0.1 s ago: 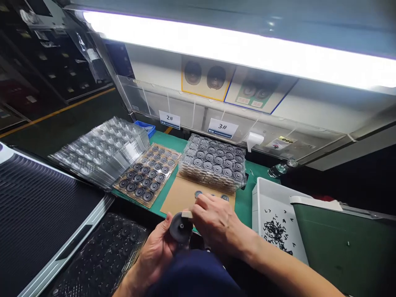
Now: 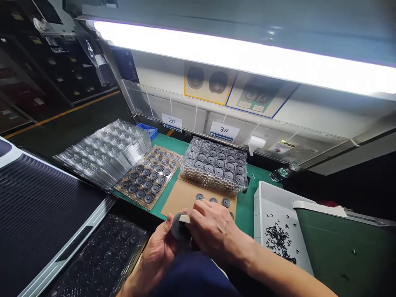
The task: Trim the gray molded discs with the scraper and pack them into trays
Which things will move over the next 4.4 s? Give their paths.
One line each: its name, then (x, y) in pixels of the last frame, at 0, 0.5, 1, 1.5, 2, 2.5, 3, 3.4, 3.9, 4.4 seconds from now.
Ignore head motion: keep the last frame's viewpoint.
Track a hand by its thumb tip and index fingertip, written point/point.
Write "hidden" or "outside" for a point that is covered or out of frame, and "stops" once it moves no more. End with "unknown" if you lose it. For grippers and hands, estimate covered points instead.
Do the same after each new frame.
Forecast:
gray molded disc: (179, 227) (180, 223) (178, 212) (171, 205) (161, 200) (170, 211) (168, 204) (172, 210) (177, 213) (179, 236)
cream-colored scraper: (186, 219) (190, 214) (186, 200) (182, 198) (177, 202) (172, 197) (184, 199) (182, 219) (187, 218) (178, 225)
left hand: (174, 214)/(182, 213) (174, 209)/(183, 212) (169, 201)/(179, 202) (161, 196)/(170, 191) (150, 202)/(155, 186) (160, 203)/(170, 196) (159, 212)/(160, 192) (163, 210)/(169, 195) (168, 211)/(174, 197) (174, 214)/(185, 222)
right hand: (193, 221)/(195, 225) (191, 215)/(197, 222) (190, 205)/(194, 210) (187, 202)/(191, 207) (178, 202)/(187, 208) (176, 203)/(180, 205) (181, 212)/(190, 218) (186, 218)/(194, 223) (189, 221)/(197, 225) (187, 222)/(186, 222)

